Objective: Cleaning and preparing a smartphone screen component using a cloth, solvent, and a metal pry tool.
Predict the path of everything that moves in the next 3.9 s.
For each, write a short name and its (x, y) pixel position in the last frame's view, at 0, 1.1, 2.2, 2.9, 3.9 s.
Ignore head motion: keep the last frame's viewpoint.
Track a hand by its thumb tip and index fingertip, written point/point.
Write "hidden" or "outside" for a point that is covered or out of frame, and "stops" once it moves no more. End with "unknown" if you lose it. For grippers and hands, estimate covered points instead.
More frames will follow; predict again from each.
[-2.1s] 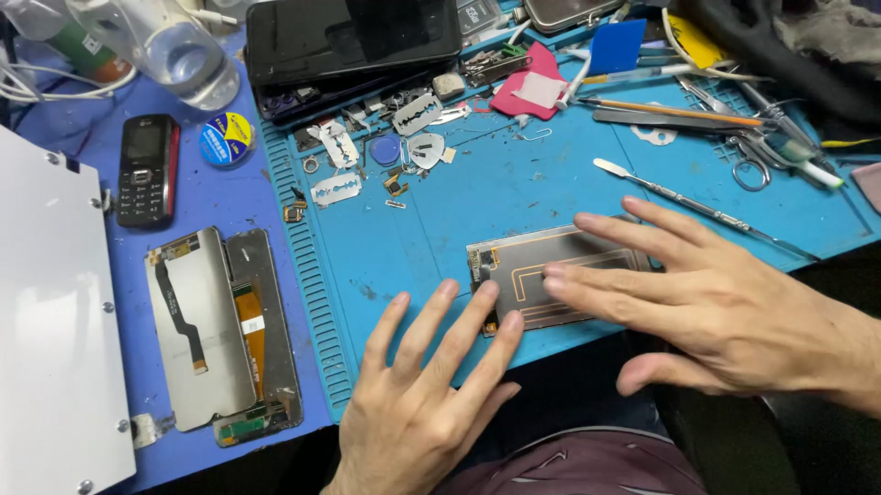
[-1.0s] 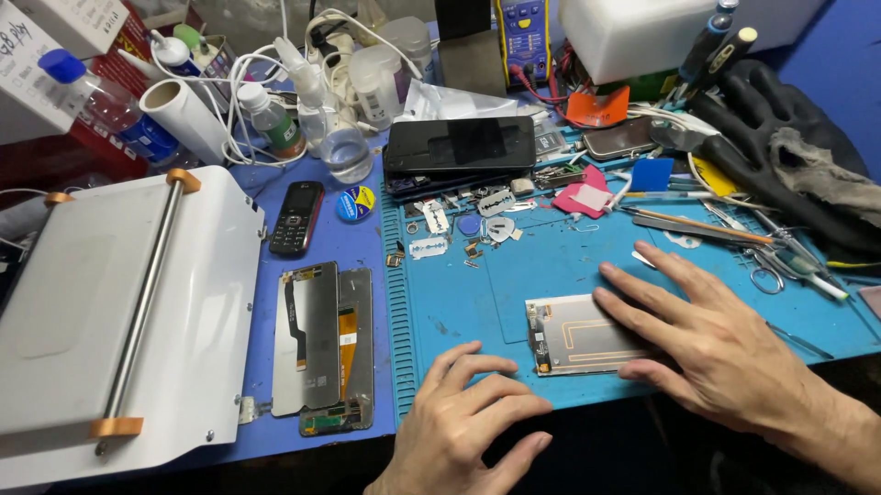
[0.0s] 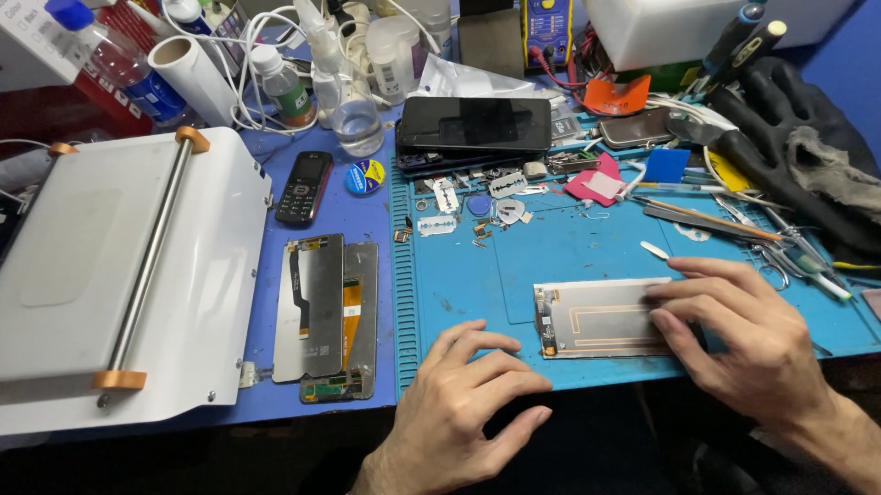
grey cloth rag: (830, 166) (822, 214) (358, 398) (393, 354) (399, 368)
left hand: (547, 406)/(544, 391) (522, 390)/(527, 350) (313, 358)/(312, 352) (336, 364)/(372, 333) (346, 383)/(311, 377)
right hand: (658, 312)/(663, 320) outside/(846, 183) (374, 397)/(386, 366) (435, 325)/(439, 295) (452, 343)/(461, 334)

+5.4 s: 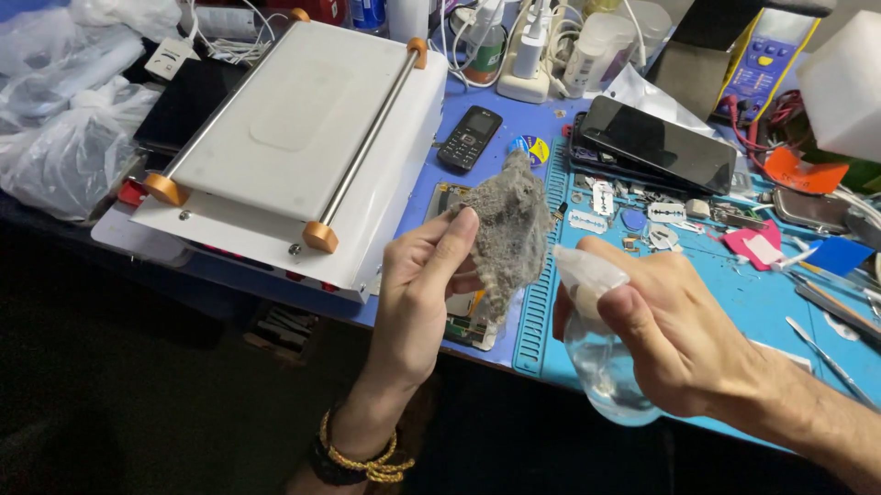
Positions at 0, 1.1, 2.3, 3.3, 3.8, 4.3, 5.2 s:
grey cloth rag: (507, 231) (587, 290) (807, 482) (709, 403) (693, 394) (681, 386) (694, 402)
clear spray bottle: (608, 344) (621, 66) hidden hidden hidden hidden hidden
left hand: (466, 218)/(476, 262) (559, 252)/(574, 254) outside (656, 341)/(669, 347) (650, 348)/(666, 348) stops
right hand: (614, 291)/(562, 336) (622, 81)/(641, 22) outside/(797, 456) (742, 433)/(713, 394) (730, 422)/(695, 387) (702, 406)/(686, 378) (697, 401)/(722, 436)

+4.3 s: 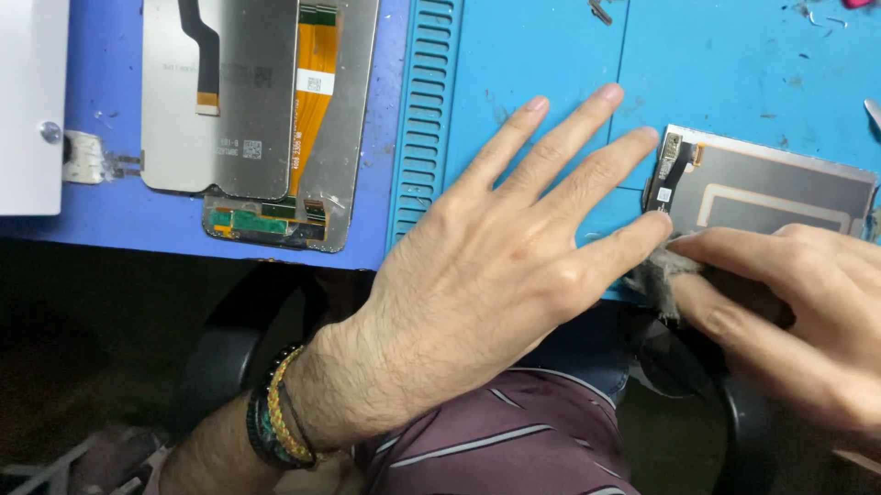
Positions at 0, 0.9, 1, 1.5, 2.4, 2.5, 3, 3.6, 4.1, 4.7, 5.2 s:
grey cloth rag: (668, 279) (682, 275) (676, 278) (677, 296) (758, 313) (728, 289) (831, 315) (837, 329) (830, 330) (807, 325) (816, 326)
left hand: (614, 228)/(645, 227) (624, 226)/(648, 226) (618, 232)/(650, 228) (621, 242)/(673, 230) (631, 286)/(704, 235) (619, 316)/(731, 234) (671, 320)/(741, 245) (680, 315)/(747, 247) (678, 318)/(749, 245) (675, 318)/(742, 242) (688, 313)/(745, 242)
right hand: (694, 314)/(681, 268) (688, 281)/(710, 325) (695, 284)/(687, 298) (710, 333)/(704, 291) (788, 344)/(755, 289) (767, 315)/(741, 300) (860, 352)/(837, 328) outside/(873, 338) (850, 381)/(868, 301) (879, 374)/(839, 339) (870, 392)/(857, 322)

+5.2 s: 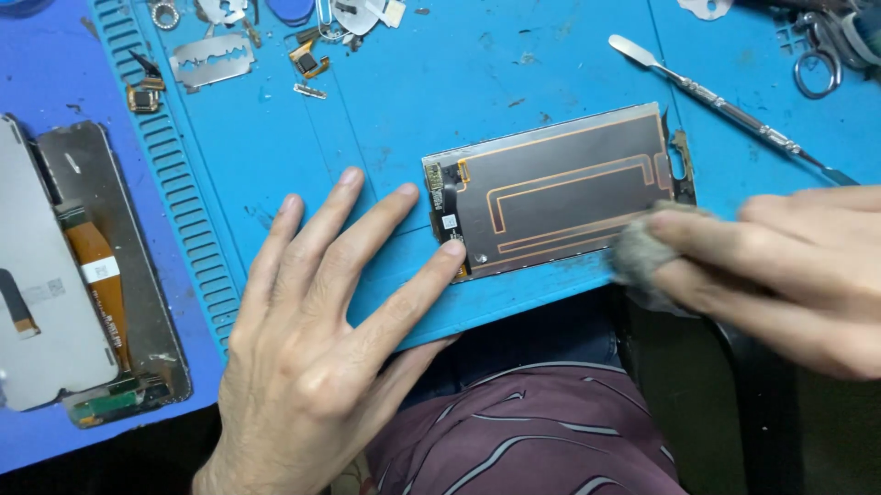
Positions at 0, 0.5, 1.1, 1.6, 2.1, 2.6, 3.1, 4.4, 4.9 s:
grey cloth rag: (644, 258) (679, 249) (606, 263) (653, 247) (540, 262) (543, 263) (843, 192) (681, 113) (697, 105)
left hand: (458, 323)/(458, 246) (451, 329)/(457, 245) (436, 328)/(434, 249) (442, 336)/(442, 250) (443, 331)/(439, 253) (445, 333)/(438, 251) (471, 353)/(427, 269) (676, 236)/(693, 176) (681, 233)/(692, 179)
right hand: (723, 304)/(668, 243) (722, 280)/(679, 201) (702, 299)/(633, 264) (682, 260)/(645, 209) (614, 311)/(547, 270) (620, 306)/(560, 263) (774, 232)/(746, 182) (721, 168)/(664, 127) (730, 171)/(697, 120)

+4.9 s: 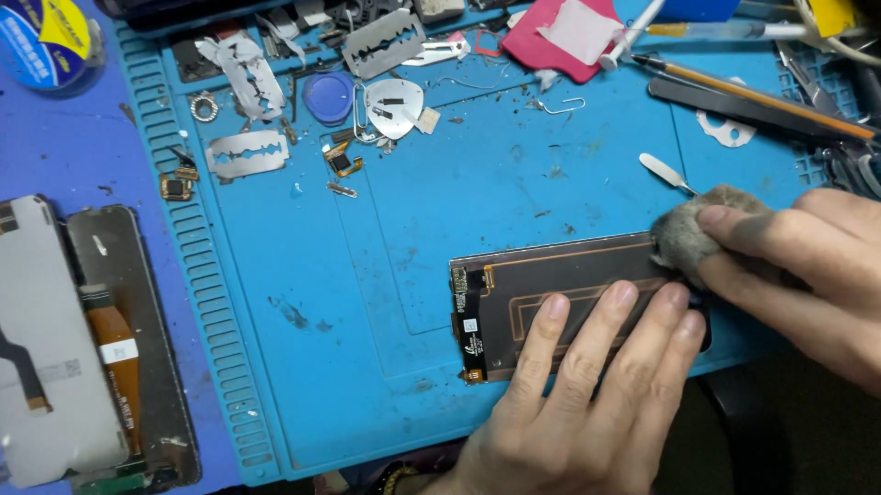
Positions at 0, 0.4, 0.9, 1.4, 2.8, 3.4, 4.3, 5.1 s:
grey cloth rag: (699, 234) (623, 237) (710, 238) (612, 230) (498, 239) (566, 221) (520, 227) (677, 155)
left hand: (689, 371)/(698, 315) (673, 391)/(689, 326) (669, 388)/(690, 325) (513, 397)/(521, 356) (428, 399)/(461, 316) (444, 376)/(463, 320) (431, 402)/(457, 321) (467, 397)/(475, 365)
right hand: (731, 301)/(699, 246) (677, 294)/(611, 242) (737, 297)/(717, 220) (649, 307)/(601, 244) (540, 417)/(456, 257) (575, 288)/(537, 209) (551, 294)/(479, 254) (846, 153)/(818, 119)

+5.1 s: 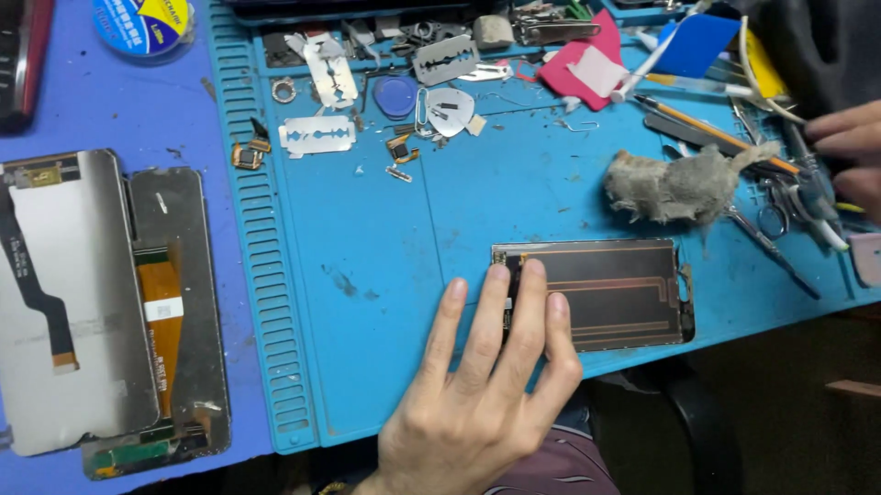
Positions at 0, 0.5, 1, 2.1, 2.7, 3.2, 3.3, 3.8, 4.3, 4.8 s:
metal pry tool: (754, 235) hidden hidden (661, 257) (597, 258) (594, 256) (599, 255) (601, 254) (597, 252) (614, 251)
left hand: (559, 332)/(560, 310) (563, 348)/(565, 323) (594, 368)/(581, 368) (540, 377)/(542, 338) (516, 336)/(514, 317) (519, 323)/(514, 315) (517, 323)/(515, 314) (517, 320)/(513, 312) (521, 319)/(514, 312) (513, 319)/(511, 307)
right hand: (807, 183)/(785, 157) (792, 257)/(808, 238) unknown

